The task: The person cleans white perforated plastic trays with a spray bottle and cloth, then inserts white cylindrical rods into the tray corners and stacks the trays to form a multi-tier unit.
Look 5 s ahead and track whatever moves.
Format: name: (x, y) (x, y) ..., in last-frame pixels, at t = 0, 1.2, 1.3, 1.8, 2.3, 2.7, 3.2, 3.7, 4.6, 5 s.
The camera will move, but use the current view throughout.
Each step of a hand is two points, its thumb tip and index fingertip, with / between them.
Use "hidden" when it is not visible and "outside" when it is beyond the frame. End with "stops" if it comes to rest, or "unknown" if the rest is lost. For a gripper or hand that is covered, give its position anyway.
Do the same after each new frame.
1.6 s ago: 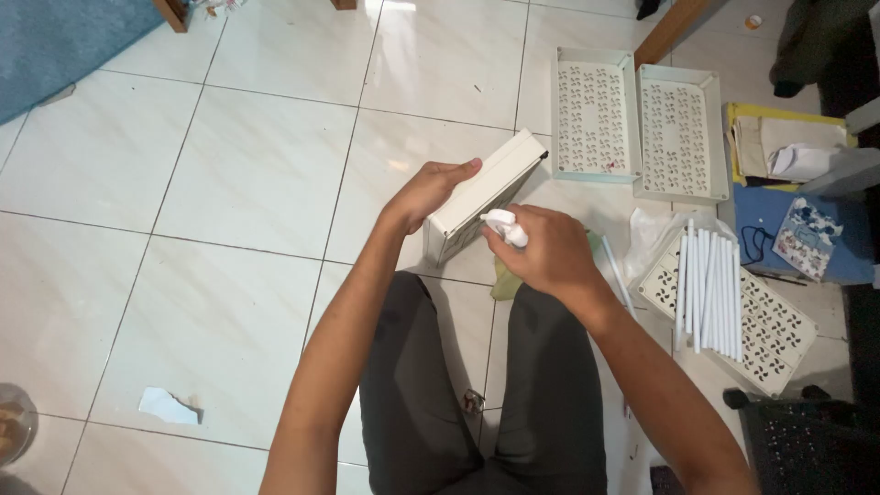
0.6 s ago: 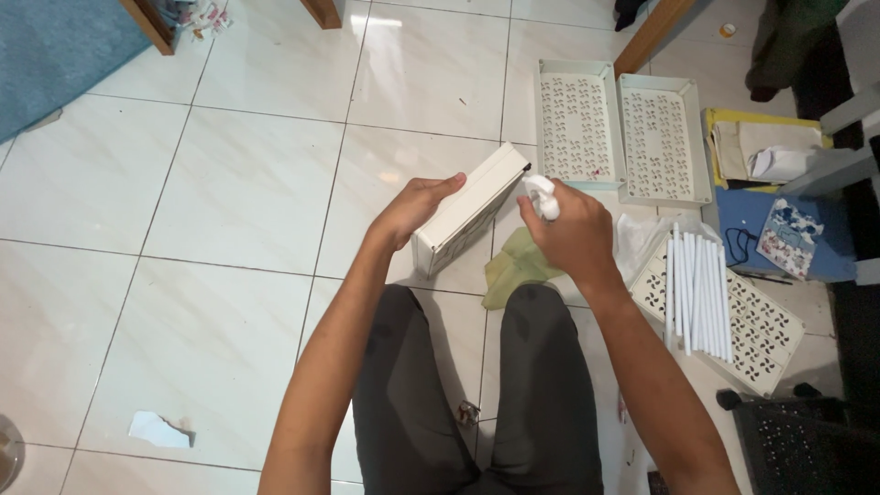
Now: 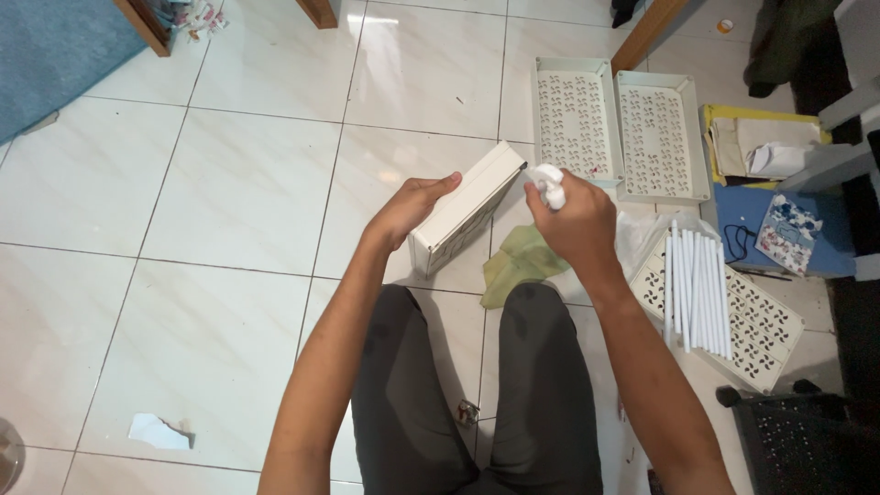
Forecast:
white perforated plastic tray: (466, 208) (466, 212) (465, 212) (464, 195) (465, 194) (462, 192) (464, 195) (461, 203) (470, 227) (458, 258)
clear spray bottle with white nozzle: (553, 194) (533, 262) (575, 267) (630, 307) stops
green cloth: (520, 260) (520, 260) (520, 260) (520, 260) (531, 245) (546, 230) (409, 233) (457, 159) (523, 208) (495, 259)
left hand: (459, 176)/(464, 194) (459, 183)/(466, 201) (455, 184)/(455, 195) (451, 236)/(431, 226) (449, 234)/(427, 216) (448, 233)/(430, 217) (430, 240)/(429, 223) (451, 243)/(436, 227) (447, 274)/(442, 229) (460, 309)/(435, 288)
right hand: (530, 185)/(542, 180) (521, 239)/(528, 229) (580, 254)/(592, 226) (627, 304)/(656, 293) (549, 256)/(566, 225) (589, 217)/(594, 210) (412, 253)/(394, 239) (475, 191)/(463, 177) (505, 190)/(517, 182) (494, 219)/(496, 213)

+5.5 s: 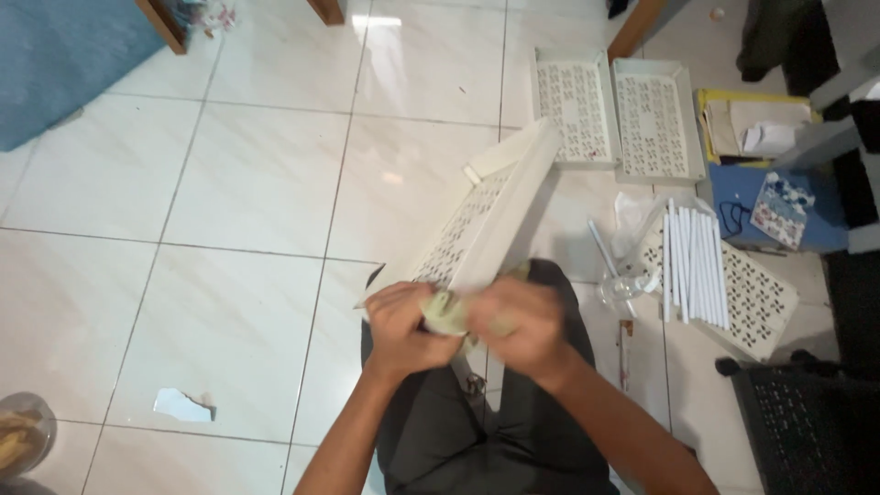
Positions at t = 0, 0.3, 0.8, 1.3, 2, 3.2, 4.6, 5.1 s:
white perforated plastic tray: (470, 227) (462, 254) (502, 181) (434, 165) (447, 169) (489, 240) (498, 234) (485, 249)
green cloth: (461, 309) (558, 245) (584, 238) (581, 237) (437, 313) (481, 254) (467, 317) (482, 335)
left hand: (459, 312)/(439, 308) (470, 347)/(453, 352) (409, 294)/(325, 260) (355, 252)/(329, 231) (377, 250)/(356, 232) (427, 295)/(364, 232) (454, 290)/(418, 230) (455, 288)/(445, 250)
right hand: (470, 310)/(478, 309) (561, 203)/(566, 187) (536, 253)/(588, 213) (594, 202)/(603, 172) (436, 292)/(426, 271) (496, 189)/(508, 174) (467, 281)/(444, 275) (478, 269)/(465, 277)

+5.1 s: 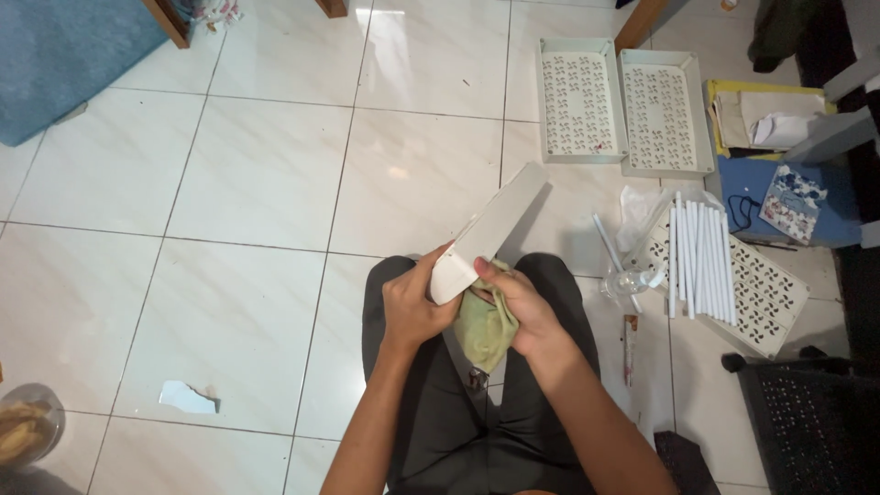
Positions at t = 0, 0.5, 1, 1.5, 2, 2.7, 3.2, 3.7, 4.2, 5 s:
white perforated plastic tray: (488, 237) (503, 230) (510, 243) (512, 220) (453, 169) (473, 218) (461, 218) (458, 211) (401, 213) (448, 192)
clear spray bottle with white nozzle: (631, 282) (631, 282) (631, 282) (631, 282) (631, 282) (631, 282) (631, 282) (631, 282) (651, 283) (579, 277)
green cloth: (485, 323) (551, 232) (485, 321) (482, 329) (516, 335) (457, 256) (480, 239) (462, 310) (494, 277) (494, 277)
left hand: (459, 276)/(448, 238) (450, 291)/(440, 258) (461, 294)/(436, 249) (400, 248)/(436, 236) (390, 256)/(369, 211) (414, 298)/(389, 241) (426, 311)/(402, 260) (410, 311)/(380, 259) (383, 297)/(351, 262) (381, 309)/(373, 249)
right hand: (482, 258)/(468, 265) (579, 177)/(556, 189) (497, 258)/(485, 265) (474, 298)/(468, 280) (530, 317)/(521, 298) (451, 299)/(443, 260) (501, 263)/(493, 237) (463, 295)/(458, 272) (636, 273)/(707, 280) (559, 262)/(558, 246)

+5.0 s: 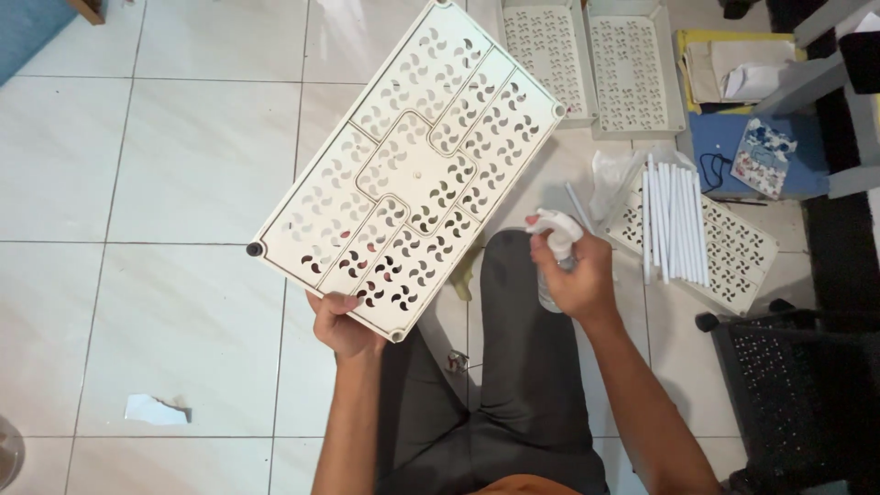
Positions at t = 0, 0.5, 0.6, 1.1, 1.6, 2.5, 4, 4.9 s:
white perforated plastic tray: (413, 172) (410, 171) (415, 176) (444, 191) (462, 198) (451, 214) (430, 155) (476, 159)
clear spray bottle with white nozzle: (555, 258) (527, 266) (526, 267) (498, 253) (473, 244) (585, 189) (479, 299) (548, 199)
left hand: (348, 303)/(336, 238) (351, 301)/(334, 238) (353, 301)/(338, 239) (386, 286)/(370, 231) (402, 283)/(387, 232) (362, 306)/(356, 244) (387, 254)/(359, 207) (442, 271)/(433, 234)
right hand: (535, 241)/(533, 224) (500, 258)/(507, 239) (499, 259)/(509, 241) (470, 249)/(481, 233) (451, 240)/(462, 222) (563, 154)/(572, 147) (456, 297)/(463, 277) (516, 201)/(522, 185)

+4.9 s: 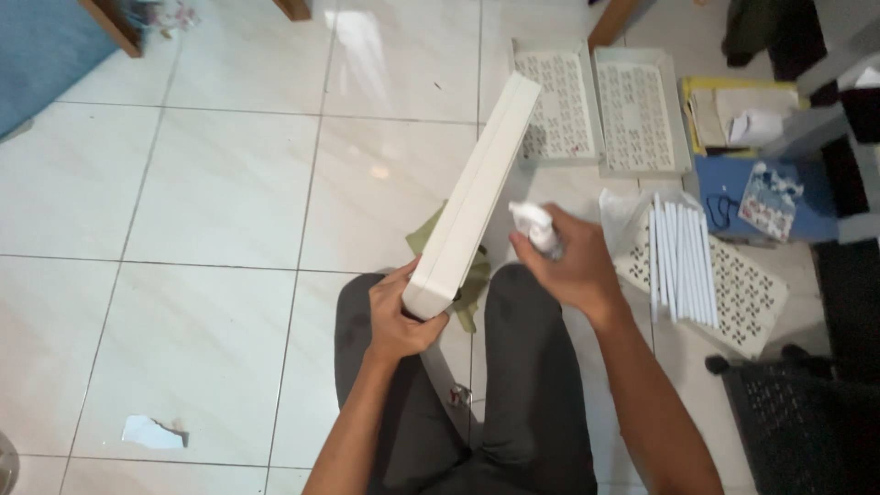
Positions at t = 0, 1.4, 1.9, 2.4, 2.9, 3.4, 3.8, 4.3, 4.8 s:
white perforated plastic tray: (474, 195) (366, 224) (400, 228) (415, 259) (414, 260) (416, 262) (418, 273) (444, 242) (442, 246)
clear spray bottle with white nozzle: (543, 237) (548, 213) stops
green cloth: (461, 268) (451, 240) (495, 212) (489, 196) (469, 268) (491, 222) (494, 243) (514, 207) (513, 212)
left hand: (440, 304)/(432, 268) (358, 281)/(326, 264) (383, 282)/(352, 269) (394, 329)/(366, 337) (409, 343)/(379, 353) (433, 306)/(399, 282) (477, 275)/(454, 238) (390, 229)/(390, 253) (381, 226)/(395, 268)
right hand: (513, 237)/(518, 221) (458, 255)/(462, 203) (509, 207)/(528, 174) (496, 188)/(502, 162) (469, 251)/(472, 221) (484, 197)/(484, 176) (464, 247)/(477, 225) (490, 200)/(498, 194) (468, 220)/(476, 195)

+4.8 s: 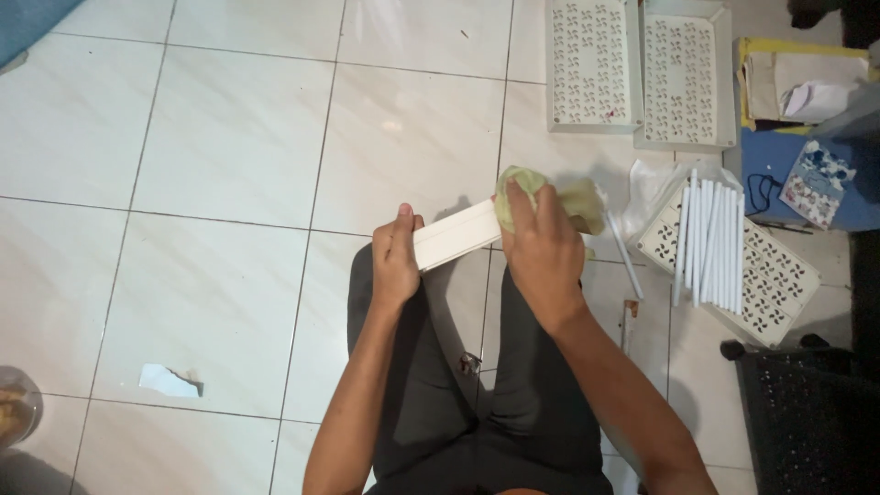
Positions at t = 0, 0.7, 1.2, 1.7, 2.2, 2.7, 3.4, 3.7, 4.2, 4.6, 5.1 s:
white perforated plastic tray: (465, 232) (471, 217) (417, 239) (436, 252) (452, 235) (434, 244) (421, 217) (442, 231) (462, 243) (446, 237) (450, 233)
green cloth: (547, 201) (534, 179) (446, 191) (514, 191) (446, 285) (554, 213) (502, 219) (493, 207) (485, 207) (466, 248) (473, 244)
left hand: (401, 206)/(413, 251) (407, 210)/(418, 249) (432, 267)/(416, 220) (397, 347)/(377, 284) (393, 341)/(371, 279) (367, 362)/(346, 288) (376, 326)/(349, 269) (417, 337)/(390, 282) (416, 328)/(401, 268) (418, 322)/(400, 270) (424, 325)/(401, 272)
right hand: (497, 208)/(509, 182) (530, 186)/(541, 177) (467, 213)/(462, 186) (496, 202)/(503, 167) (457, 313)/(450, 310) (552, 203)/(576, 186) (519, 218)/(531, 198) (482, 218)/(485, 214) (480, 203)/(486, 182) (451, 260)/(469, 229) (454, 254)/(453, 223)

